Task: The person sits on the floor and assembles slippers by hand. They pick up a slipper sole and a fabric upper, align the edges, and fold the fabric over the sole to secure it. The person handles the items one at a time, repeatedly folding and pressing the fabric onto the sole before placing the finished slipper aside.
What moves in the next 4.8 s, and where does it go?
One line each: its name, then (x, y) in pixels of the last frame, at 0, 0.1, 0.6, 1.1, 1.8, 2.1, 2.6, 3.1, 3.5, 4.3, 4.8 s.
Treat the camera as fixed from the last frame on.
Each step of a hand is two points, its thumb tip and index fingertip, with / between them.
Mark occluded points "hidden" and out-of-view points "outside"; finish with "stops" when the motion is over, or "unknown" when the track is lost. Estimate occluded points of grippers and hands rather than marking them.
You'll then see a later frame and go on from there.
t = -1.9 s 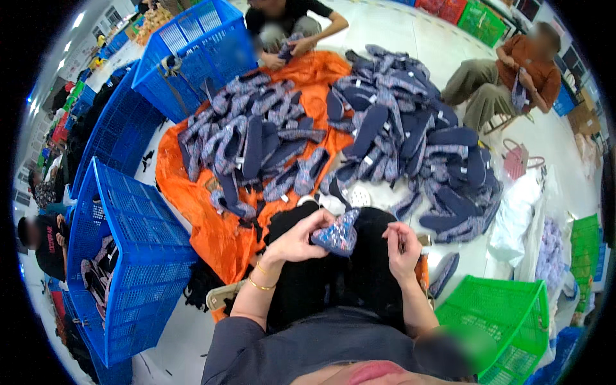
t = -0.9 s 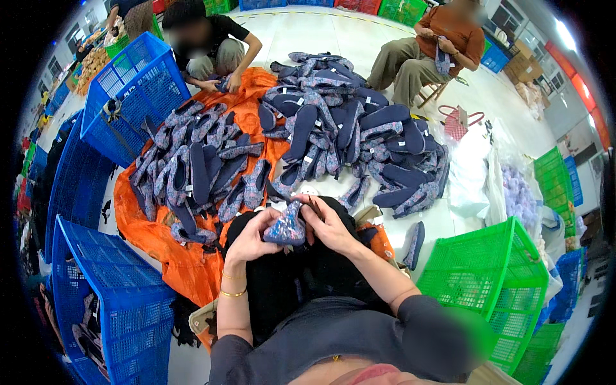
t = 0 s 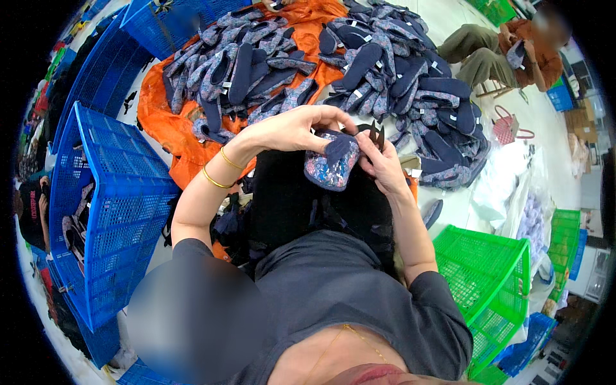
floral slipper with navy sole: (331, 162) (331, 163) (326, 151) (327, 148) (328, 152) (328, 158) (337, 118) (339, 136) (342, 132) (341, 113) (351, 128)
small dark thread snips: (377, 138) (376, 138) (366, 130) (367, 128) (394, 121) (387, 138) (373, 123) (343, 136) (363, 132) (377, 118) (387, 130)
left hand: (335, 155)/(350, 136) (336, 153)/(354, 136) (335, 125)/(342, 114) (346, 117)/(345, 104) (322, 94)/(320, 86) (343, 148)/(336, 138) (332, 146)/(327, 131) (333, 150)/(331, 134) (334, 150)/(328, 136) (331, 149)/(322, 136) (325, 176)/(333, 144)
right hand: (361, 137)/(354, 140) (361, 137)/(353, 139) (368, 143)/(369, 126) (349, 131)/(357, 115) (375, 125)/(383, 112) (372, 139)/(376, 129) (368, 135)/(370, 119) (338, 146)/(347, 128) (354, 134)/(359, 126) (373, 128)/(377, 114) (364, 135)/(363, 120)

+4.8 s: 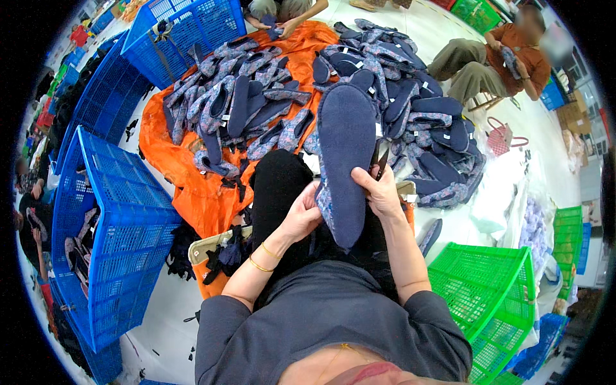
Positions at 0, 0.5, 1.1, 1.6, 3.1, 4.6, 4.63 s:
floral slipper with navy sole: (345, 162) (334, 171) (342, 192) hidden hidden hidden hidden
floral slipper with navy sole: hidden hidden hidden hidden (340, 115) (323, 196) (322, 197)
small dark thread snips: (379, 161) (368, 176) (383, 170) hidden hidden (341, 192) (342, 193)
left hand: (322, 208)/(329, 176) (328, 175)/(324, 155) (339, 183)/(332, 159) (290, 109)/(281, 95) (317, 172)/(306, 152) (320, 191)/(308, 174) (320, 194)/(309, 176)
right hand: (358, 168)/(356, 153) (346, 170)/(355, 162) (367, 161)/(351, 160) (434, 194)/(431, 194) (393, 80)/(372, 88) (339, 210)/(329, 196) (339, 212)/(329, 197)

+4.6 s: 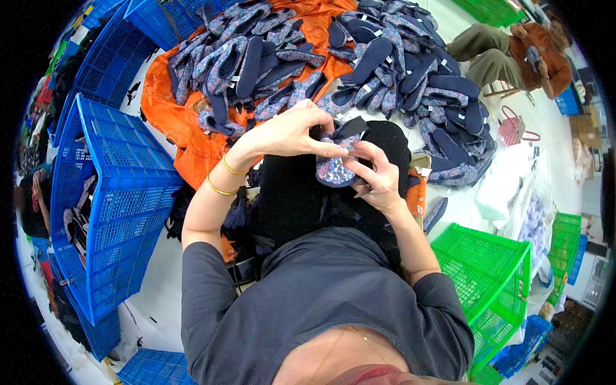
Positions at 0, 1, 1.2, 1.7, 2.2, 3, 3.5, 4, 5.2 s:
floral slipper with navy sole: (337, 161) (331, 163) (329, 163) (329, 162) (330, 160) (371, 113) (322, 143) (337, 153) (371, 130)
small dark thread snips: (358, 158) (366, 148) (358, 143) (352, 138) (389, 138) (400, 130) (386, 151) (382, 140) (393, 137)
left hand: (337, 156)/(326, 136) (318, 139)/(332, 134) (326, 136)/(328, 126) (329, 131)/(334, 122) (319, 126)/(311, 120) (329, 144)/(332, 131) (312, 134)/(329, 132) (328, 151)/(338, 138) (362, 160)/(354, 141)
right hand: (353, 178)/(345, 161) (356, 157)/(360, 135) (348, 154)/(352, 133) (336, 147)/(342, 131) (372, 147)/(378, 130) (374, 127)/(371, 118) (362, 156)/(370, 138) (378, 145)/(376, 130) (383, 142)/(397, 125)

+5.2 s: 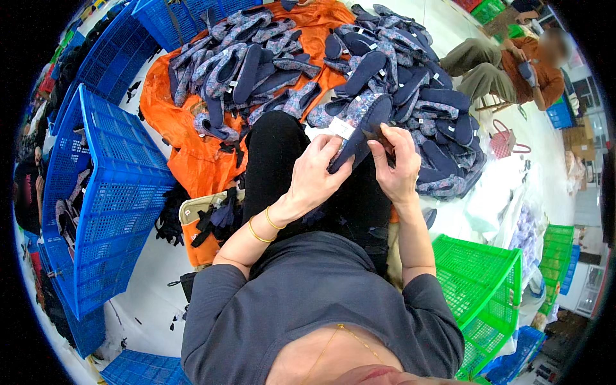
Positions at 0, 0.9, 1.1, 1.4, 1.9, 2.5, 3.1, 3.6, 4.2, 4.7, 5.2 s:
floral slipper with navy sole: (358, 132) (338, 124) (260, 17) hidden hidden hidden hidden hidden hidden hidden hidden
floral slipper with navy sole: (438, 109) (438, 109) (438, 109) (438, 109) (438, 109) (438, 109) (439, 104) (404, 98) (350, 131) (334, 160) (334, 159)
small dark thread snips: (379, 139) (434, 128) (446, 145) (438, 149) (433, 139) (433, 131) hidden hidden (393, 87) (383, 132) (365, 134)
left hand: (349, 161)/(342, 143) (330, 123)/(319, 109) (284, 41)/(256, 16) (313, 96)/(309, 74) (319, 100)/(316, 84) (318, 104)/(319, 90) (322, 106)/(322, 93) (351, 86)/(354, 66) (333, 120)/(337, 112) (335, 149)/(344, 141) (284, 292)/(226, 311)
right hand: (370, 144)/(383, 127) (417, 115)/(412, 123) (442, 136)/(433, 138) (438, 139)/(428, 140) (435, 131)/(427, 130) (430, 124)/(427, 125) (443, 105)/(443, 109) (434, 77)/(425, 78) (369, 86)/(367, 90) (386, 106)/(368, 108) (357, 127)/(347, 140)

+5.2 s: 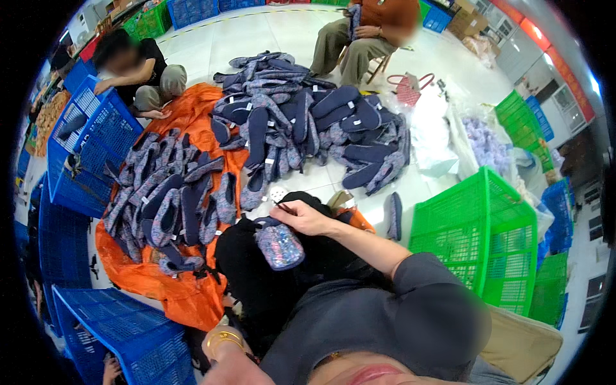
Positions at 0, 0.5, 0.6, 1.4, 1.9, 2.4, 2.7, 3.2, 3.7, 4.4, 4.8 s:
floral slipper with navy sole: (278, 244) (285, 243) (286, 245) (308, 294) (295, 269) (303, 271) (305, 282) (309, 279) (308, 281) (308, 276) (315, 287)
small dark thread snips: (286, 209) (289, 205) (287, 206) (299, 247) hidden hidden hidden (292, 245) (289, 243) (293, 243) (305, 245)
left hand: outside outside outside (278, 303)/(277, 298) (279, 288)/(282, 281) (293, 287)/(294, 279) (283, 293)/(272, 278) (297, 289)/(290, 274) (296, 293)/(288, 277) unknown
right hand: (275, 211)/(277, 223) (274, 211)/(275, 222) (275, 209)/(273, 220) (282, 253)/(285, 262) (287, 224)/(287, 233) (289, 237)/(288, 241) (280, 268)/(287, 264) (282, 258)/(288, 259) (280, 254)/(285, 256) (284, 253)/(292, 255) (296, 257)/(297, 261)

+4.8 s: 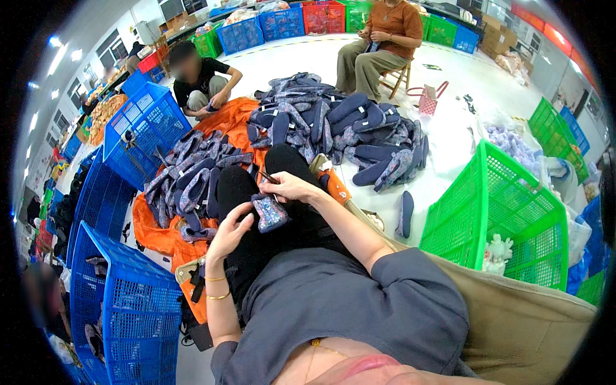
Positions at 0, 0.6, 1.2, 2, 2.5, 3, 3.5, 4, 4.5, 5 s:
floral slipper with navy sole: (269, 212) (269, 213) (268, 212) (269, 224) (266, 226) (267, 225) (260, 221) (264, 222) (266, 225) (262, 220)
small dark thread snips: (270, 179) (272, 176) (269, 177) (273, 181) (265, 195) (267, 187) (270, 186) (267, 200) (268, 194) (271, 187)
left hand: (251, 217)/(251, 205) (263, 207)/(261, 204) (259, 204)/(261, 197) (260, 217)/(253, 192) (256, 222)/(252, 196) (261, 217)/(256, 206) (250, 209)/(249, 203) (246, 205)/(249, 204) (260, 220)/(257, 207) (250, 206)/(249, 201)
right hand: (261, 186)/(264, 194) (260, 184)/(264, 192) (259, 185)/(263, 193) (262, 190)/(265, 199) (256, 212)/(261, 208) (254, 202)/(257, 199) (266, 193)/(265, 188) (268, 212)/(265, 201) (269, 205)/(263, 194) (271, 196)/(270, 190)

